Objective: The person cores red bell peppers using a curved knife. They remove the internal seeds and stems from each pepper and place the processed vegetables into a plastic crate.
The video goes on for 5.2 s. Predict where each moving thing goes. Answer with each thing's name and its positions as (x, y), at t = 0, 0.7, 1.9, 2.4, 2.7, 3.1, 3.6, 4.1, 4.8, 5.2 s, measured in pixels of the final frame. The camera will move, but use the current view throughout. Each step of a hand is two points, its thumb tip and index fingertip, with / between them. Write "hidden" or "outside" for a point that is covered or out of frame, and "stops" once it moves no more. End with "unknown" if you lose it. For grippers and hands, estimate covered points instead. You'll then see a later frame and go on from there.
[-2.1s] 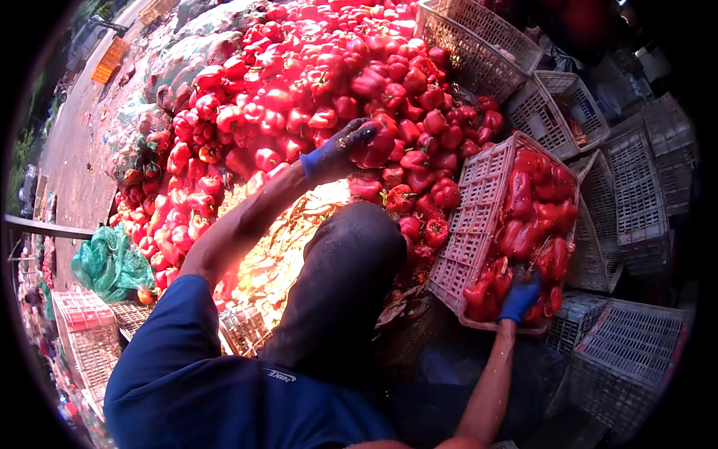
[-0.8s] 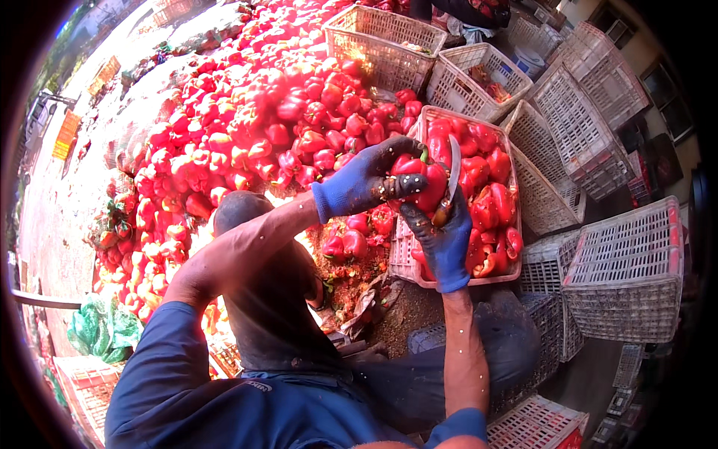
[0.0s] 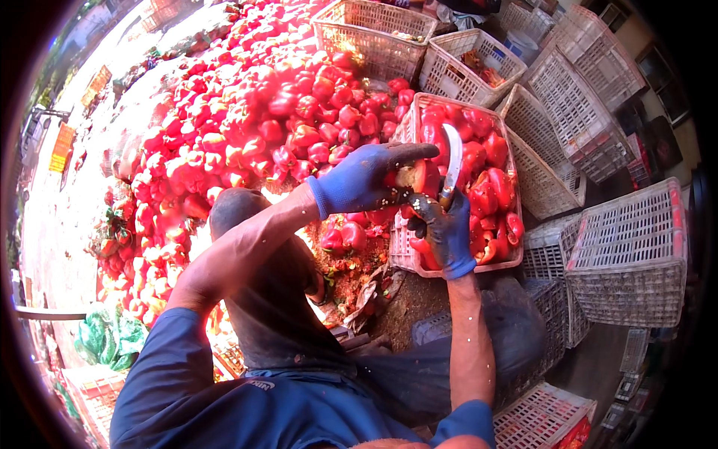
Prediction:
curved knife: (451, 177) (456, 177) (524, 149) (539, 153) (539, 157) (518, 150) (425, 137) (428, 159) (462, 147) (475, 142)
red bell pepper: hidden hidden hidden hidden hidden hidden (363, 100) (385, 95) (420, 169) (430, 165)
left hand: (408, 202)/(434, 149) (400, 126)/(411, 126) (216, 81)/(233, 68) (208, 399)/(213, 387) (276, 174)/(260, 162) (298, 159)/(287, 148) (368, 132)/(360, 80) (391, 114)/(373, 75) (413, 161)/(418, 142) (413, 131)/(414, 139)
right hand: (416, 195)/(420, 194) (420, 188)/(423, 190) (519, 147)/(521, 153) (524, 169)/(523, 164) (528, 170)/(525, 167) (501, 167)/(501, 161) (404, 160)/(408, 134) (413, 185)/(415, 164) (434, 171)/(428, 151) (451, 151)/(447, 153)

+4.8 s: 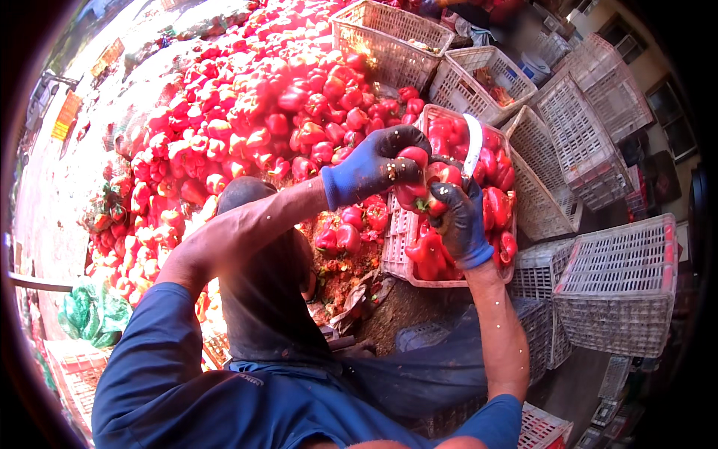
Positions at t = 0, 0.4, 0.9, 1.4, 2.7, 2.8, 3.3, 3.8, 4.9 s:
curved knife: (469, 165) (482, 162) (475, 161) (489, 159) (480, 177) (479, 178) (478, 169) (461, 165) (456, 161)
red bell pepper: (426, 182) (436, 178) (436, 172) (441, 163) (443, 199) (444, 198) (432, 197) (414, 165) (407, 181)
left hand: (421, 173)/(427, 155) (424, 144)/(422, 151) (417, 149)/(417, 172) (421, 183)/(429, 150) (429, 223)/(448, 184) (430, 221)/(447, 188) (425, 211)/(433, 194) (409, 170)/(413, 161) (409, 190)/(416, 167)
right hand: (439, 186)/(435, 165) (457, 168)/(453, 169) (435, 177)/(451, 152) (447, 175)/(462, 155) (453, 179)/(452, 175) (454, 175)/(454, 172) (447, 183)/(452, 178) (442, 181)/(434, 182) (424, 182)/(435, 156)

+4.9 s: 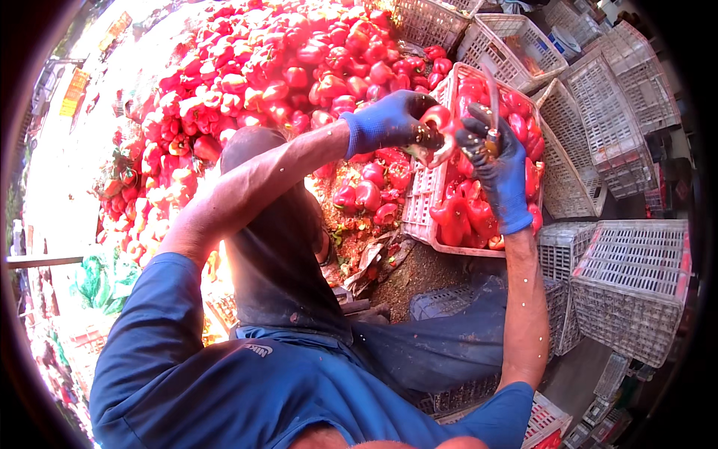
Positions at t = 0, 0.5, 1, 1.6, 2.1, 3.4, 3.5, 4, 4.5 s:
curved knife: (494, 118) (481, 127) (553, 124) (563, 179) (586, 142) (500, 139) (504, 142) (506, 143) (507, 151)
red bell pepper: (439, 135) (455, 141) (506, 127) (546, 146) (543, 141) hidden hidden hidden hidden
red bell pepper: (368, 195) (368, 195) (368, 195) (368, 195) (368, 195) (368, 195) (368, 195) (368, 195) (380, 178)
left hand: (441, 144)/(448, 121) (454, 160)/(438, 165) (424, 49)/(422, 66) (391, 201)/(383, 190) (391, 195)/(380, 196) (253, 144)/(259, 132) (208, 226)/(215, 214) (257, 171)/(258, 170) (371, 214)/(371, 203)
right hand: (458, 137)/(470, 111) (460, 149)/(474, 125) (515, 125)/(527, 118) (573, 130)/(577, 125) (556, 143)/(566, 140) (480, 153)/(491, 149) (483, 154)/(493, 149) (486, 154)/(495, 150) (486, 160)/(495, 155)

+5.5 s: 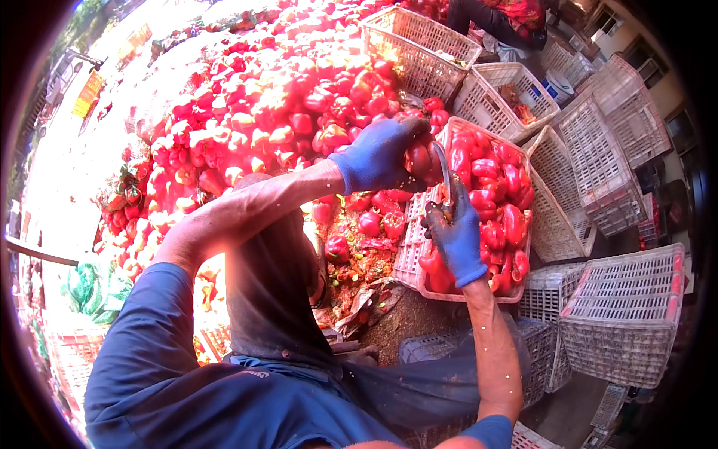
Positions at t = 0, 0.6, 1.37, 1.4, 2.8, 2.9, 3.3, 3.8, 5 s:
curved knife: (447, 185) (447, 181) (463, 189) (453, 190) (493, 175) (501, 177) (513, 179) (536, 179) (514, 177)
red bell pepper: (423, 161) (428, 159) (428, 169) (426, 174) (461, 188) (465, 188) (473, 185) (495, 176) (502, 177)
left hand: (420, 186)/(430, 129) (425, 180)/(433, 133) (425, 180)/(433, 149) (424, 185)/(435, 154) (446, 226)/(461, 198) (448, 227)/(468, 195) (444, 218)/(465, 190) (464, 196)/(453, 208) (450, 130)/(456, 129)
right hand: (430, 209)/(447, 178) (433, 207)/(452, 176) (432, 194)/(453, 163) (424, 198)/(448, 159) (444, 195)/(470, 168) (453, 194)/(471, 171) (466, 190)/(484, 172) (486, 184)/(510, 167) (501, 192)/(517, 177)

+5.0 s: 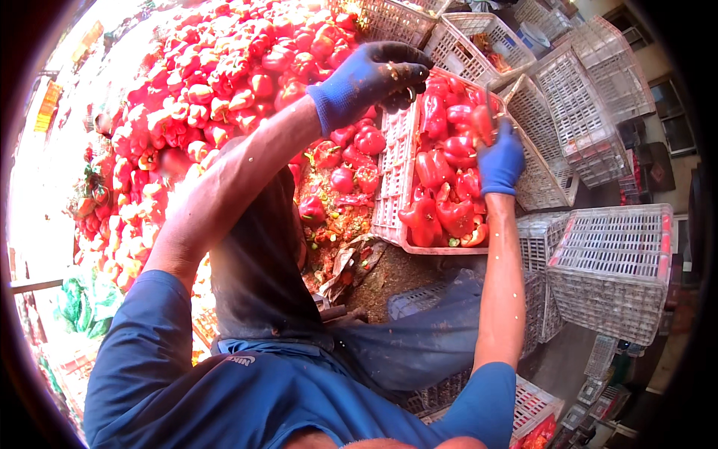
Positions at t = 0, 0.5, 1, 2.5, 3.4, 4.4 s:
curved knife: (494, 123) (454, 140) (461, 136) (589, 150) (573, 145) (545, 132)
red pepper piece: hidden (335, 207) (335, 207) (335, 207) (335, 207) (374, 137)
left hand: (423, 73)/(429, 72) (390, 80)/(401, 79) (269, 171)/(276, 168) (449, 236)/(450, 231) (214, 179)/(213, 174) (370, 126)/(378, 136)
right hand: (480, 139)/(497, 123) (454, 150)/(460, 144) (446, 142)/(454, 143) (569, 144)/(570, 136) (556, 146)/(557, 130) (525, 136)/(525, 128)

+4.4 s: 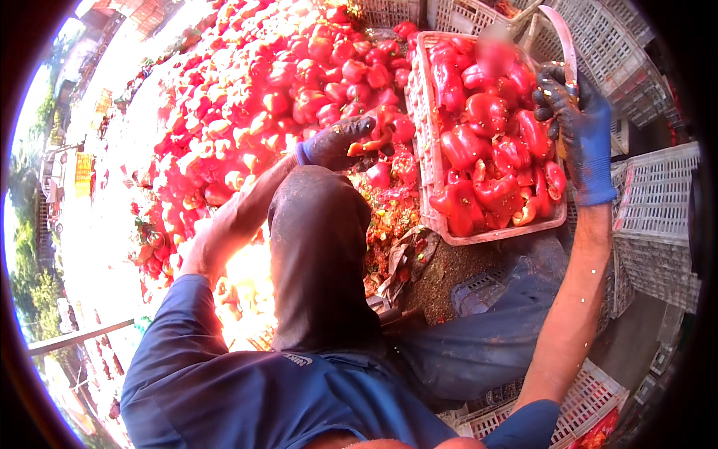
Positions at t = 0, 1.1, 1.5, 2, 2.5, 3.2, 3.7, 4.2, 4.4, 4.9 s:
curved knife: (570, 73) (616, 103) (603, 96) (583, 67) (445, 96) (459, 93) (456, 112) (492, 90) (513, 88) (487, 94)
red bell pepper: (379, 174) (379, 174) (379, 174) (392, 164) (388, 76) (392, 100) (418, 136) (433, 141) (412, 125) (419, 132)
red pepper piece: (374, 135) (515, 159) (504, 155) (504, 155) hidden hidden hidden hidden hidden hidden
left hand: (369, 123)/(387, 129) (529, 171)/(548, 151) (357, 204)/(354, 183) (400, 187)/(395, 151) (408, 108)/(374, 37) (399, 141)/(375, 67) (421, 152)/(409, 114) (405, 153)/(408, 137) (398, 146)/(405, 127) (413, 143)/(419, 123)
right hand: (548, 84)/(546, 74) (602, 97)/(594, 78) (594, 90)/(587, 69) (555, 77)/(551, 64) (426, 124)/(441, 93) (434, 117)/(438, 89) (427, 153)/(434, 119) (455, 127)/(458, 105) (485, 113)/(482, 99) (452, 115)/(463, 99)

